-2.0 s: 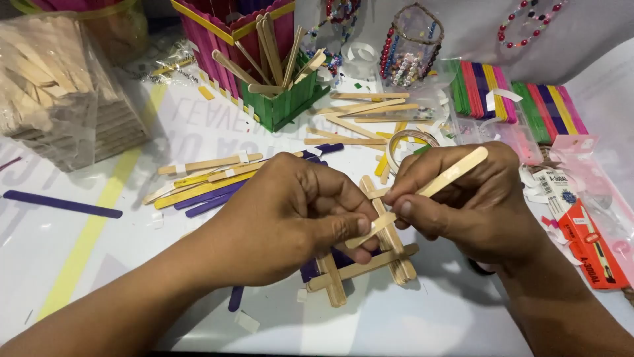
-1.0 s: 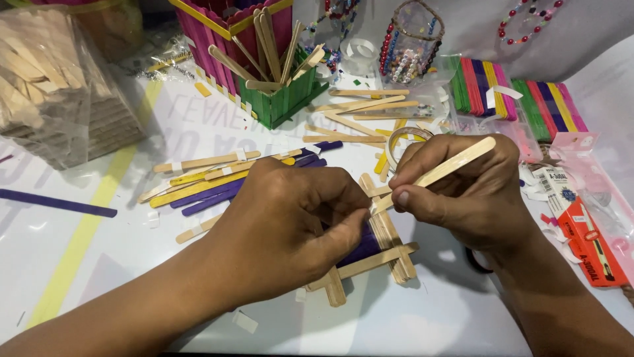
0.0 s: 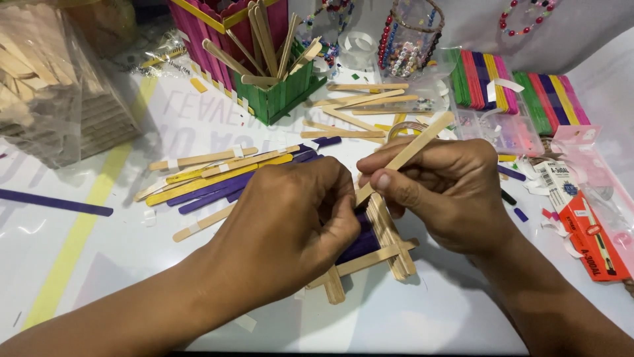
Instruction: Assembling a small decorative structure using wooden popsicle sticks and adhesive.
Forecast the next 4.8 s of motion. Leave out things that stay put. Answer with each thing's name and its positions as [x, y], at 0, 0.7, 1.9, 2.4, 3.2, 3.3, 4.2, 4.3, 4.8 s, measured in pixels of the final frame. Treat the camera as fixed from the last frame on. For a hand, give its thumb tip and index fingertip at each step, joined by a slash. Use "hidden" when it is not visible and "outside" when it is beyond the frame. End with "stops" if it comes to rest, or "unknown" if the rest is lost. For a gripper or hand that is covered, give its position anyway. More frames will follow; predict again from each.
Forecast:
square popsicle stick structure with purple base: [357, 243] [357, 243] [357, 243] [357, 243] [357, 243] [357, 243] [343, 221] [344, 221] [344, 216]
plain wooden popsicle stick: [401, 161] [409, 177] [371, 234] [371, 247] [357, 208] [355, 223] [355, 242] stops
small white tape backing scrap: [371, 204] [370, 213] hidden [343, 222] stops
left hand: [344, 209]/[337, 219] [352, 221]/[354, 222] [296, 185]/[270, 197] [305, 232]/[290, 237] [308, 247]/[278, 267] [302, 260]/[289, 271] [299, 256]/[271, 260] [293, 259]/[273, 265] [300, 250]/[256, 273]
right hand: [375, 180]/[368, 166] [411, 184]/[391, 172] [381, 235]/[362, 231] [379, 231]/[369, 221] [414, 202]/[413, 182] [421, 218]/[402, 200] [401, 244]/[399, 235] [402, 245]/[401, 234] [398, 249]/[407, 249]

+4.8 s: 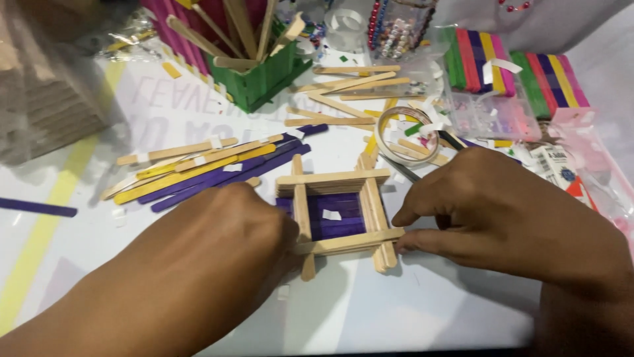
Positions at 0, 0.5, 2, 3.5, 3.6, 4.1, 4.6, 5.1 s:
square popsicle stick structure with purple base: [335, 214] [343, 212] [338, 214] [344, 205] [343, 205] [335, 203] [340, 204] [350, 263]
plain wooden popsicle stick: [347, 241] [345, 242] [349, 242] [349, 232] [343, 233] [321, 237] [350, 232] [326, 280]
left hand: [288, 250]/[240, 277] [296, 263]/[253, 274] [274, 251]/[239, 287] [293, 241]/[247, 256] [292, 241]/[247, 258] [288, 238]/[256, 246] [270, 237]/[286, 257] [274, 191]/[261, 202]
right hand: [393, 249]/[403, 247] [401, 240]/[403, 253] [400, 238]/[412, 240] [405, 244]/[400, 234] [393, 223]/[382, 217] [336, 247]/[335, 242] [404, 160]/[388, 148] [367, 205]/[353, 183]

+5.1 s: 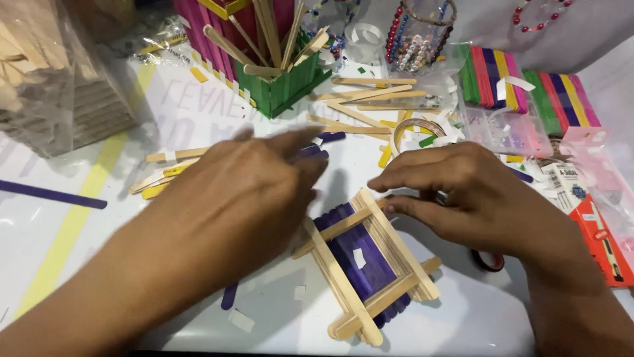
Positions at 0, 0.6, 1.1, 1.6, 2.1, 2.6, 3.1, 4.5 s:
square popsicle stick structure with purple base: [365, 266] [358, 279] [361, 276] [348, 281] [347, 283] [351, 283] [352, 261] [374, 260]
plain wooden popsicle stick: [342, 281] [322, 305] [323, 306] [310, 308] [308, 308] [312, 312] [355, 297] [375, 289]
left hand: [297, 193]/[284, 203] [350, 230]/[327, 236] [344, 234]/[317, 248] [338, 227]/[311, 249] [342, 233]/[306, 250] [332, 237]/[308, 250] [254, 207]/[286, 220] [328, 267]/[342, 286]
right hand: [383, 210]/[370, 189] [378, 228]/[377, 229] [381, 223]/[383, 224] [377, 231]/[387, 238] [383, 242]/[373, 228] [370, 238]/[377, 239] [362, 237]/[369, 237] [393, 304]/[402, 284]

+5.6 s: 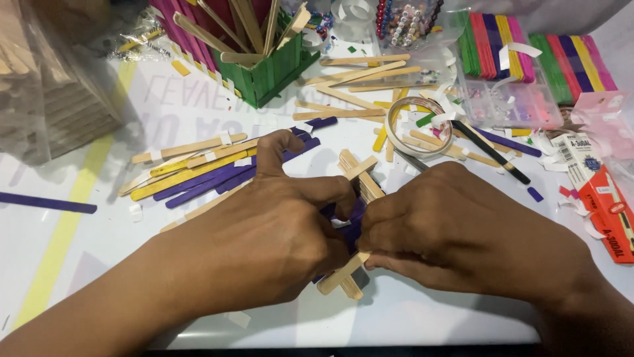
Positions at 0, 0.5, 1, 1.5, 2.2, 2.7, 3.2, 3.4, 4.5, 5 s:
plain wooden popsicle stick: [349, 270] [353, 264] [354, 265] [363, 265] [348, 276] [350, 273] [331, 287] [333, 286] [360, 252] [349, 263]
left hand: [308, 248]/[302, 266] [290, 241]/[304, 264] [294, 238]/[303, 259] [313, 253]/[305, 261] [309, 255]/[303, 273] [311, 247]/[300, 268] [302, 257]/[302, 268] [297, 246]/[301, 266] [285, 239]/[282, 253] [294, 244]/[275, 251]
right hand: [362, 261]/[371, 256] [362, 259]/[401, 254] [360, 254]/[404, 250] [361, 280]/[368, 265] [354, 271]/[395, 268] [359, 270]/[382, 268] [357, 278]/[342, 274] [367, 277]/[352, 280] [444, 195]/[381, 202] [395, 244]/[382, 251]

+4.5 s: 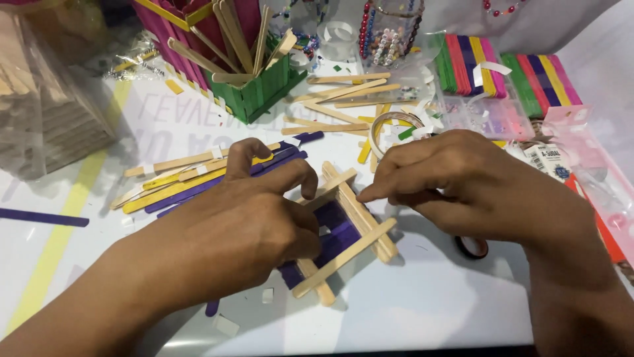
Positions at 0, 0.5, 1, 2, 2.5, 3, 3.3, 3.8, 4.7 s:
square popsicle stick structure with purple base: [332, 233] [331, 239] [336, 228] [351, 235] [360, 187] [365, 161] [358, 163] [375, 151] [374, 149]
plain wooden popsicle stick: [345, 258] [334, 268] [339, 264] [325, 246] [330, 193] [337, 176] hidden hidden hidden
left hand: [273, 247]/[270, 259] [282, 250]/[264, 258] [351, 324]/[296, 282] [322, 322]/[295, 295] [288, 237]/[279, 245] [277, 213]/[265, 205] [316, 205]/[317, 179] [322, 170]/[335, 128] [320, 169]/[322, 121]
right hand: [420, 201]/[362, 209] [376, 248]/[365, 256] [361, 268]/[385, 269] [401, 194]/[374, 182] [391, 165]/[403, 119] [397, 194]/[389, 134] [377, 199]/[374, 136] [417, 181]/[424, 125] [393, 174]/[414, 115]

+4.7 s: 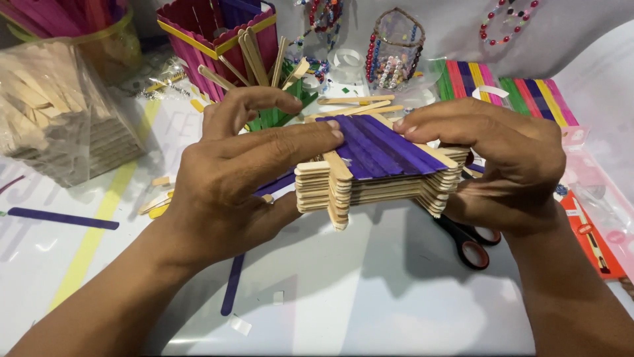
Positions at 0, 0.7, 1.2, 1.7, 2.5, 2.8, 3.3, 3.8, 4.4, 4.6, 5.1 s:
square popsicle stick structure with purple base: [376, 164] [373, 164] [360, 174] [368, 214] [351, 256] stops
plain wooden popsicle stick: hidden hidden [318, 178] [343, 238] [355, 284] stops
left hand: [330, 180]/[332, 139] [319, 168]/[331, 133] [324, 196]/[311, 89] [282, 131]/[306, 90] [248, 113]/[256, 111] [208, 169]/[211, 177] [195, 164]/[203, 170] [234, 165]/[238, 180] [223, 167]/[231, 179] [239, 172]/[233, 179] [229, 178]/[240, 190]
right hand: [394, 186]/[412, 135] [400, 188]/[411, 136] [400, 188]/[385, 129] [407, 204]/[369, 161] [360, 231]/[339, 188] [368, 219]/[356, 165] [382, 172]/[382, 137] [375, 144]/[367, 128] [369, 142]/[369, 142] [379, 146]/[382, 135] [376, 160]/[379, 146]

